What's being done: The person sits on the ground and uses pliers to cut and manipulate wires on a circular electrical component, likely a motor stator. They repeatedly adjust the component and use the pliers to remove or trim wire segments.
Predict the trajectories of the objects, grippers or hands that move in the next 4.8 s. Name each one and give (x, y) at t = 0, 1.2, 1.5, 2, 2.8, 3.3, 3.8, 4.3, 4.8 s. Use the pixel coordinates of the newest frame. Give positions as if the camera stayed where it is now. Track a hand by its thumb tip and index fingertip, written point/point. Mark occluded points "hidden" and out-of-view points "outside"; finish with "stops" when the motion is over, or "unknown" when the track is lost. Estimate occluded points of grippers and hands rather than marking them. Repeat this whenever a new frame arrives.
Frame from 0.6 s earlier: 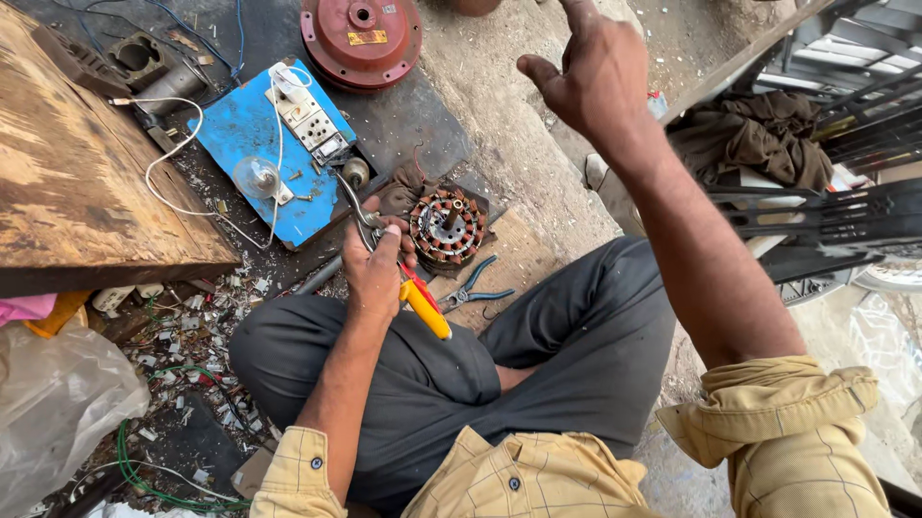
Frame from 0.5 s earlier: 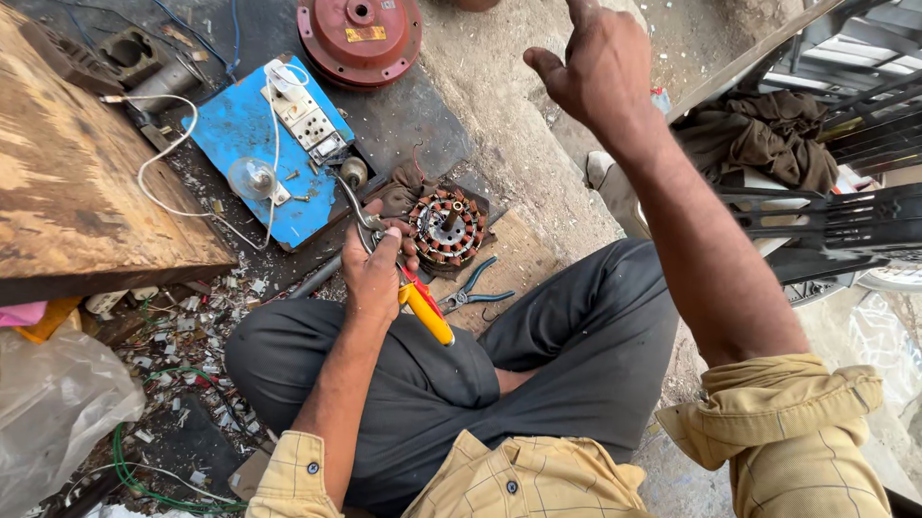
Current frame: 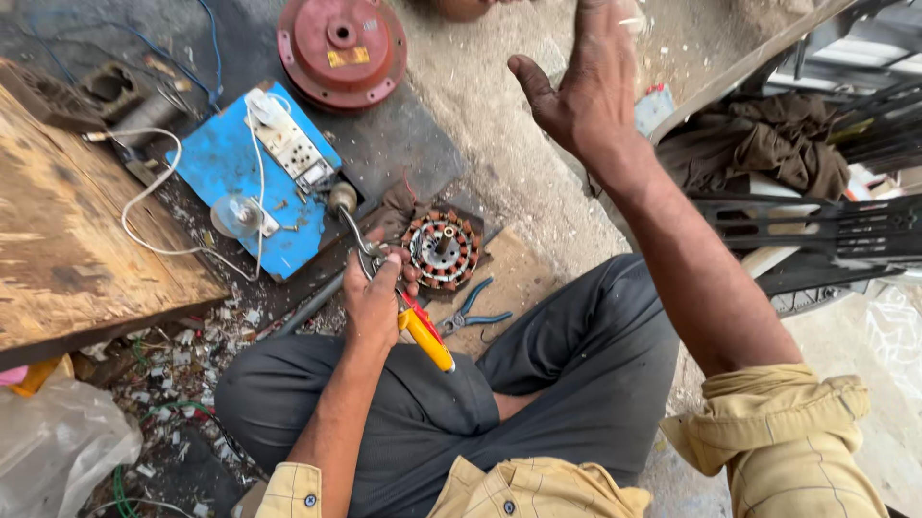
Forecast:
metal snips with red and yellow handles: (395, 291) (519, 281) (520, 274) (514, 273) (505, 269) (506, 271) (508, 267) (514, 264) (543, 282)
left hand: (395, 258)/(383, 231) (467, 323)/(398, 257) (494, 315)/(432, 243) (497, 311)/(457, 245) (469, 44)/outside (456, 266)/(415, 245) (461, 249)/(412, 205) (447, 251)/(412, 193) (458, 224)/(419, 188)
right hand: (522, 66)/outside (504, 317)/(500, 322) (507, 306)/(502, 306) (501, 304)/(495, 303) (494, 300)/(492, 299) (490, 307)/(491, 300) (493, 305)/(491, 298) (494, 305)/(494, 295) (537, 334)/(536, 322)

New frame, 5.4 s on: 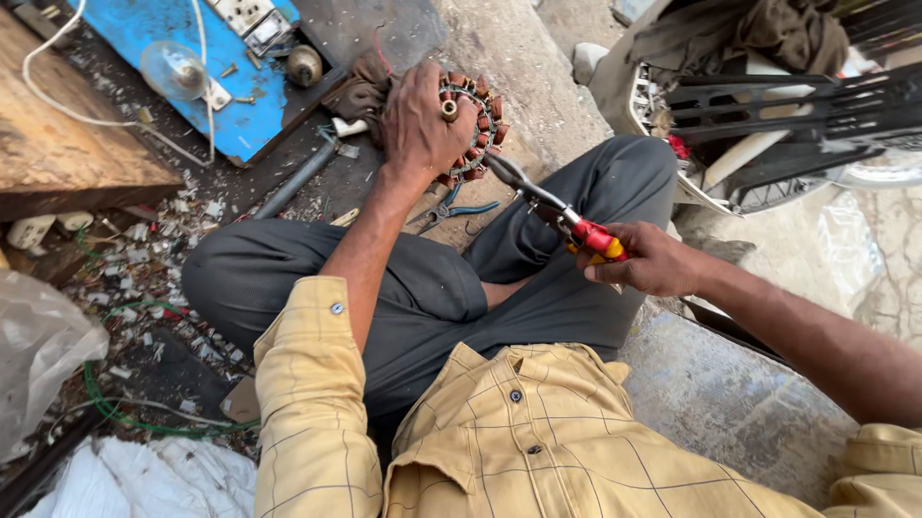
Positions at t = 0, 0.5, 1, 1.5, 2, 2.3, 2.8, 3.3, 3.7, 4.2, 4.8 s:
metal snips with red and yellow handles: (562, 220) (563, 222) (587, 230) (581, 226) (568, 205) (567, 193) (558, 189) (620, 128) (581, 195) (572, 199) (570, 197)
round motor stator with copper coils: (455, 127) (466, 136) (554, 146) (529, 170) (475, 152) (478, 145) (488, 125) (455, 122) (451, 130) (463, 129) (464, 127)
left hand: (456, 94)/(440, 80) (489, 105)/(471, 92) (529, 153)/(510, 93) (521, 153)/(507, 100) (489, 116)/(470, 96) (490, 110)/(474, 87) (486, 98)/(473, 78) (445, 63)/(443, 40) (472, 100)/(444, 64) (481, 100)/(459, 57) (480, 92)/(466, 58)
right hand: (589, 274)/(578, 256) (589, 272)/(584, 266) (579, 263)/(609, 252) (580, 256)/(600, 246) (587, 236)/(618, 212) (591, 228)/(606, 216) (567, 218)/(592, 214) (611, 162)/(648, 148) (606, 242)/(602, 240) (602, 248)/(593, 239) (602, 249)/(593, 238)

